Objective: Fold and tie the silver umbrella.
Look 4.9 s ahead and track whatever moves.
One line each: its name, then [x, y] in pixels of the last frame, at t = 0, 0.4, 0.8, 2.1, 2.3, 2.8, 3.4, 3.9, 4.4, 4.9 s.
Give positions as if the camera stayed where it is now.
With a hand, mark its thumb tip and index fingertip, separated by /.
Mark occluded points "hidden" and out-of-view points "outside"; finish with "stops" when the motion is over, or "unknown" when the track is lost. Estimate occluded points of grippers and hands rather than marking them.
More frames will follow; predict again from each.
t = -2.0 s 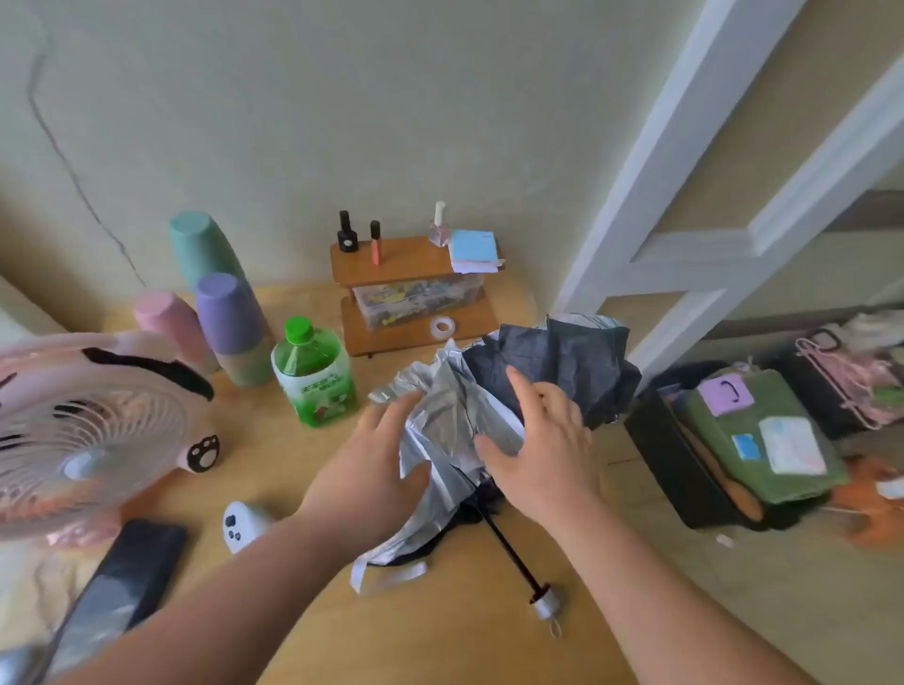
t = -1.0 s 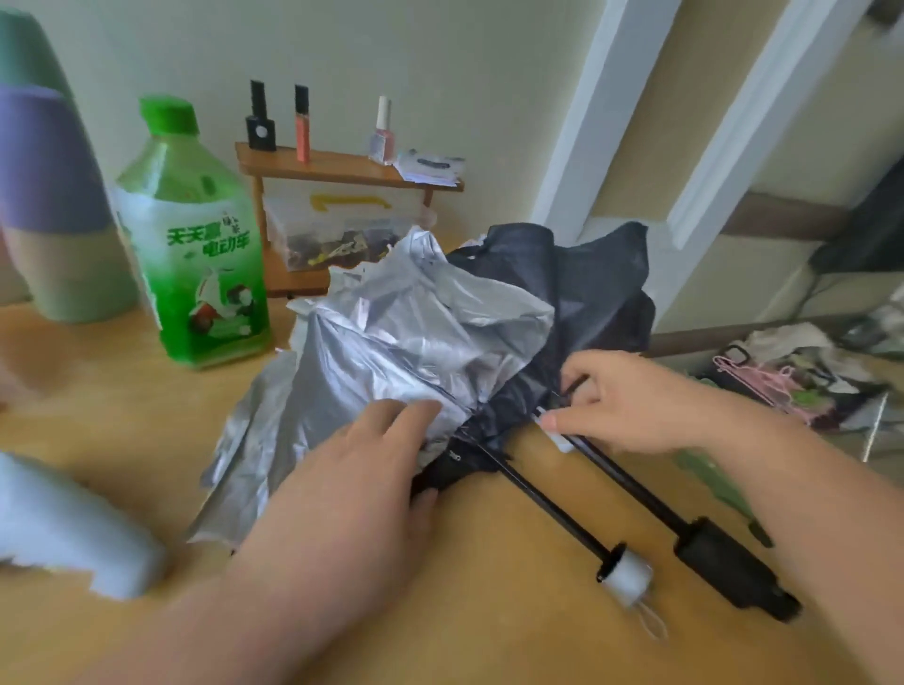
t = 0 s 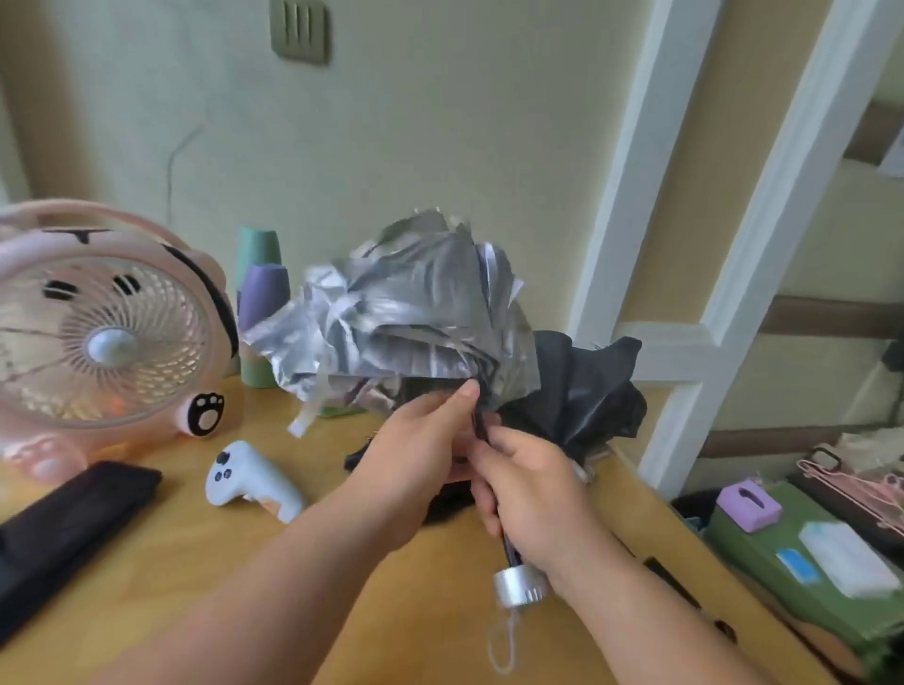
silver folding umbrella: [417, 332] [431, 321] [352, 406] [364, 446] [347, 453] [390, 489] [403, 486] [408, 610] [417, 631] [404, 618]
left hand: [473, 388]/[487, 412] [477, 433]/[473, 440] [409, 482]/[415, 492] [434, 478]/[424, 458] [430, 454]/[444, 455] [412, 564]/[421, 475] [490, 544]/[418, 511] [552, 629]/[530, 533] [550, 599]/[509, 557] [501, 587]/[499, 536]
right hand: [471, 435]/[470, 490] [449, 471]/[447, 550] [364, 626]/[365, 637] [638, 501]/[590, 435] [591, 433]/[551, 427] [540, 536]/[535, 521] [600, 423]/[559, 418] [536, 418]/[515, 391] [576, 465]/[533, 443] [504, 520]/[533, 568]

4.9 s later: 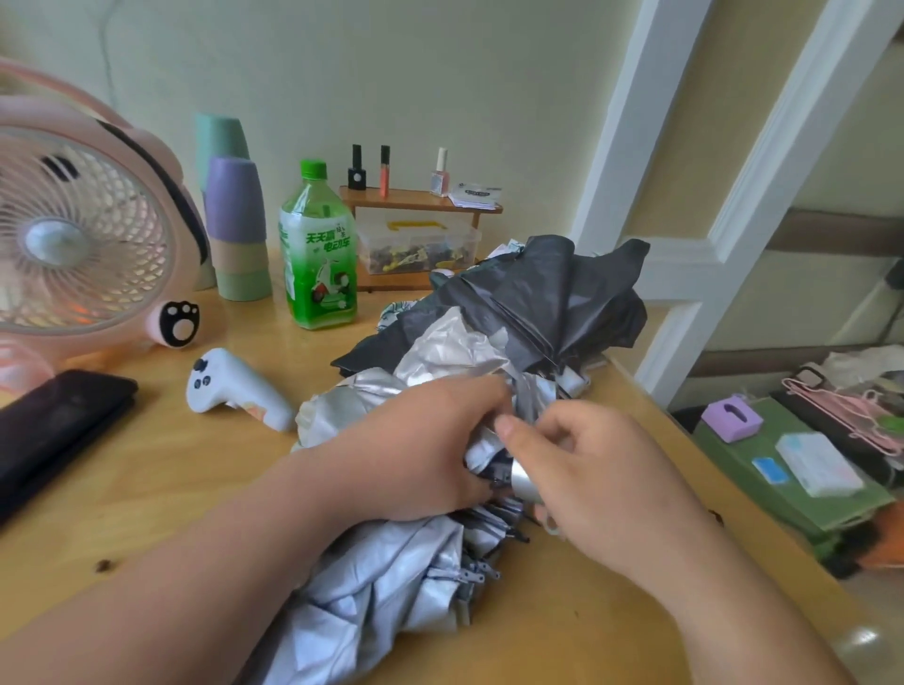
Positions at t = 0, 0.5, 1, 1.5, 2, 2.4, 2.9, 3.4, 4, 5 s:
silver folding umbrella: [395, 508] [407, 448] [445, 329] [469, 407] [424, 344] [423, 359] [492, 364] [456, 386] [445, 419] [409, 411]
right hand: [501, 414]/[530, 462] [535, 396]/[543, 427] [554, 335]/[568, 381] [504, 388]/[497, 415] [462, 422]/[449, 442] [408, 507]/[361, 461] [428, 470]/[431, 421] [523, 534]/[490, 475] [464, 531]/[492, 472] [337, 479]/[402, 459]

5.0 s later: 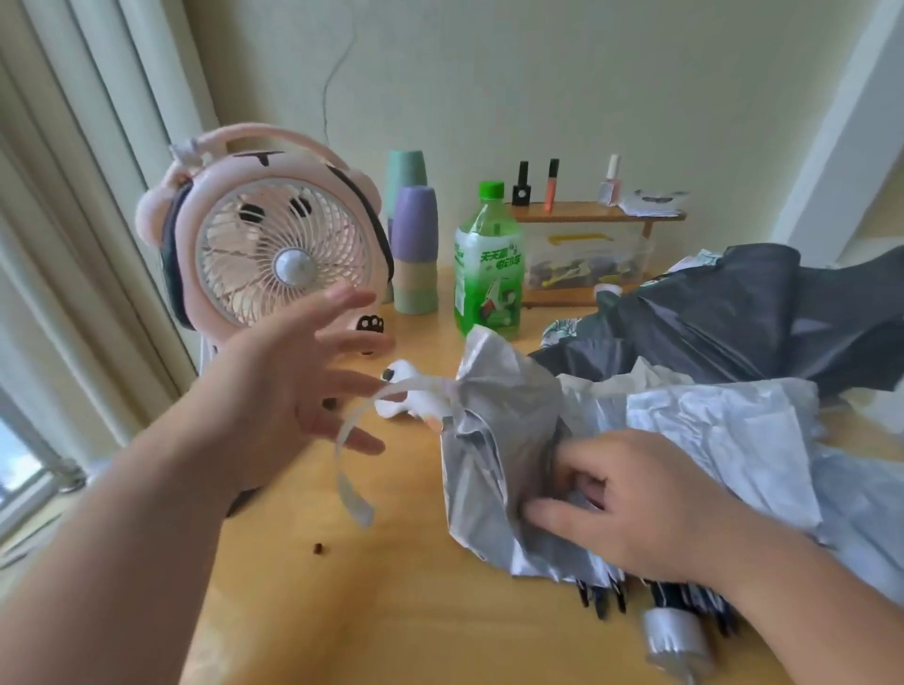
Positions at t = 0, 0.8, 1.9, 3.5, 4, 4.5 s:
silver folding umbrella: [607, 452] [552, 479] [632, 491] [750, 429] [765, 434] [781, 439]
left hand: [371, 319]/[393, 304] [410, 401]/[370, 440] [450, 461]/[424, 420] [674, 501]/[605, 416] unknown
right hand: [532, 518]/[592, 503] [530, 566]/[529, 482] [641, 599]/[674, 542] [704, 608]/[702, 495] unknown

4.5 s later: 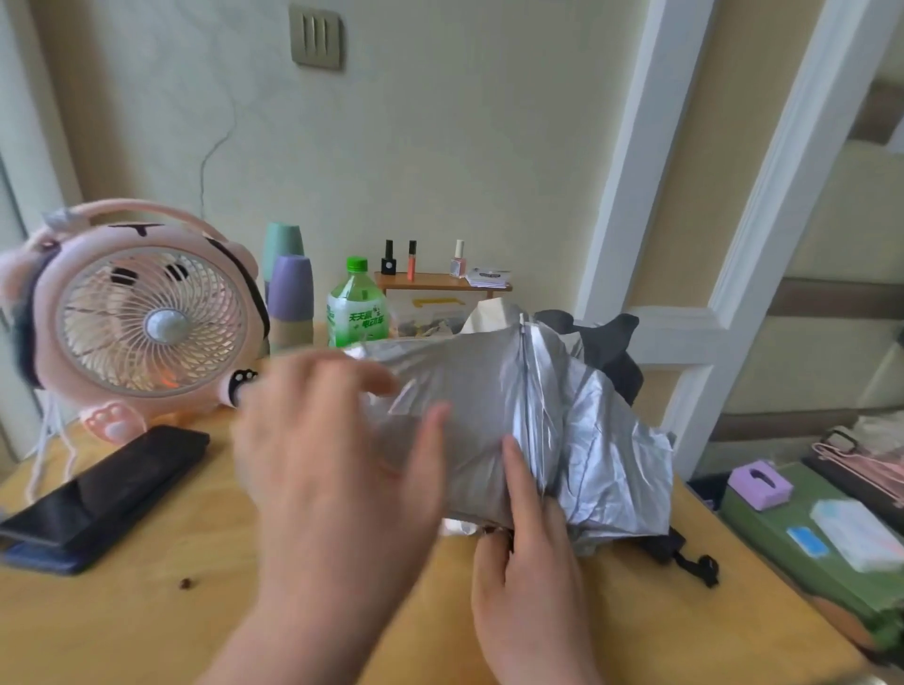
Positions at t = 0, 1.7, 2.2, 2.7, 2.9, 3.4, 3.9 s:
silver folding umbrella: [530, 431] [483, 402] [433, 474] [387, 484] [425, 472] [424, 447] [416, 434]
left hand: [453, 415]/[395, 383] [473, 402]/[447, 394] [410, 470]/[390, 462] [361, 419]/[343, 396] [369, 423]/[386, 437] [423, 464]/[445, 482] [383, 484]/[429, 480]

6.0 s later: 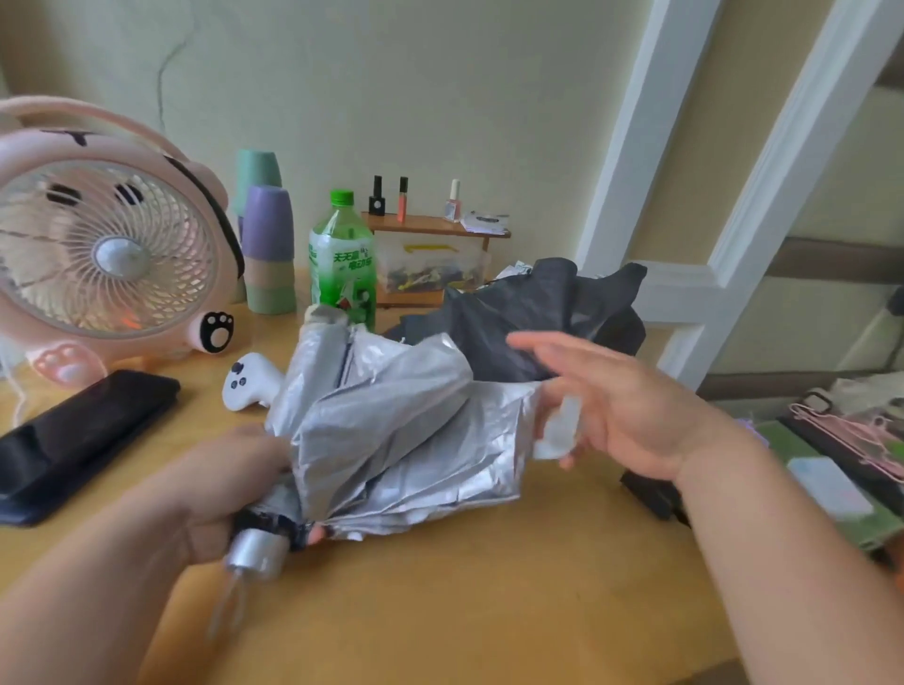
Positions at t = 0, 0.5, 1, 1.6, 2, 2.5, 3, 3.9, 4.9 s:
silver folding umbrella: [388, 431] [355, 454] [359, 451] [378, 487] [374, 482] [323, 466] [292, 450] [374, 438] [404, 445]
left hand: [323, 479]/[325, 478] [301, 461]/[298, 459] [307, 451]/[304, 449] [311, 479]/[319, 406] [339, 446]/[306, 479] [285, 457]/[269, 427] [331, 534]/[267, 532] [344, 531]/[340, 462] [355, 513]/[341, 497]
right hand: [532, 353]/[507, 333] [523, 567]/[543, 594] [469, 526]/[467, 557] [462, 564]/[433, 547] [477, 625]/[421, 595] [308, 447]/[289, 401] [299, 467]/[317, 424] [355, 464]/[415, 413] [387, 459]/[398, 339]

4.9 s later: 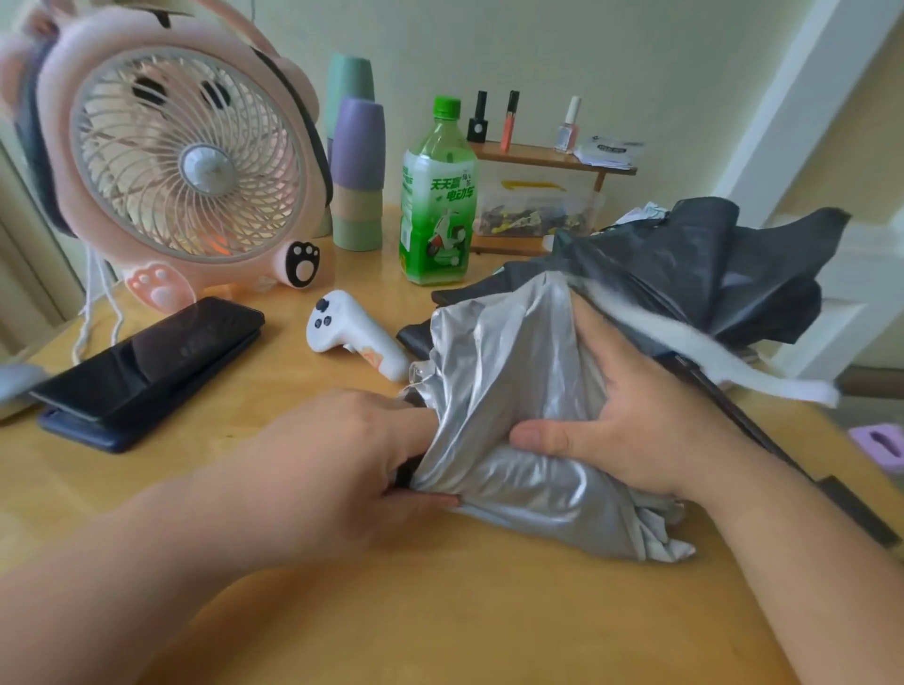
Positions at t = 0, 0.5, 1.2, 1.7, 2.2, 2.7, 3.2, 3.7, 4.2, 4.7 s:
silver folding umbrella: [523, 424] [506, 431] [514, 437] [489, 383] [480, 457] [490, 418] [490, 398] [484, 403] [467, 414] [464, 418]
left hand: [455, 499]/[437, 474] [471, 465]/[450, 489] [463, 444]/[406, 483] [413, 423]/[384, 451] [417, 486]/[449, 495] [426, 484]/[415, 506] [411, 453]/[379, 486] [438, 438]/[366, 471] [419, 436]/[393, 487] [428, 479]/[385, 493]
right hand: [505, 441]/[524, 284] [480, 434]/[542, 288] [559, 341]/[616, 253] [536, 497]/[525, 390] [571, 564]/[514, 409] [608, 481]/[560, 343] [604, 464]/[553, 349] [554, 399]/[607, 424] [510, 379]/[508, 404] [449, 501]/[467, 408]

